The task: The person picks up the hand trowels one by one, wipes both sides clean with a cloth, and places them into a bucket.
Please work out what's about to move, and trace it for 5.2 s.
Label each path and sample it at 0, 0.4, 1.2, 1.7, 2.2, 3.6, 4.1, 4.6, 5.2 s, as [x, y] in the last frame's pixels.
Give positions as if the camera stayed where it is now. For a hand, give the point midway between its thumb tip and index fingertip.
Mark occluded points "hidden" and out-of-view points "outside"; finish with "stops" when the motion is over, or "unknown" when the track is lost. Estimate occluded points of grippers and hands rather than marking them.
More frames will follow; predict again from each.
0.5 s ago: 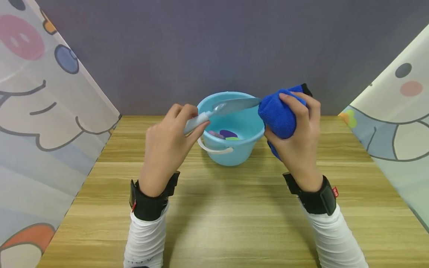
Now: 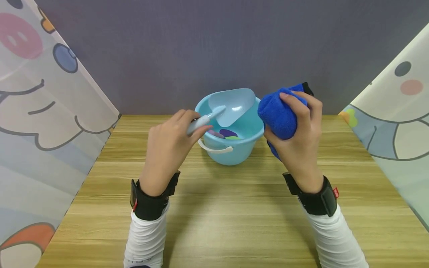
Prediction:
light blue hand trowel: [223, 109] [225, 116] [222, 128] [222, 130] [223, 130] [225, 129] [225, 129] stops
blue cloth: [281, 115] [273, 119] [239, 134] [238, 134] [238, 133] [240, 132] [241, 133] [242, 131] [245, 129]
left hand: [202, 123] [202, 126] [211, 132] stops
right hand: [276, 108] [268, 115] [230, 141] [230, 138] [231, 135] [232, 137] [234, 136] [236, 134] [239, 132]

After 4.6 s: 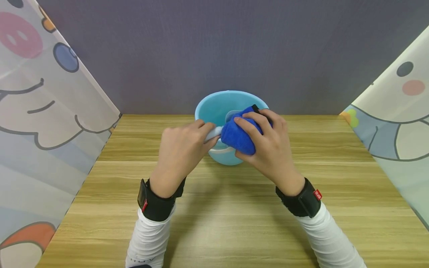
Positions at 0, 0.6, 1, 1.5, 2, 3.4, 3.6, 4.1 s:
light blue hand trowel: [225, 128] [227, 126] [227, 125] [228, 123] [226, 121] [230, 135] [231, 135] [233, 134]
blue cloth: [243, 131] [246, 129] [251, 125] [259, 122] [267, 118] [280, 118] [281, 117] hidden
left hand: [212, 136] [211, 134] [209, 134] [210, 133] [206, 129] [220, 129] [222, 130] unknown
right hand: [237, 134] [240, 131] [244, 129] [253, 123] [263, 116] [278, 108] [278, 108] unknown

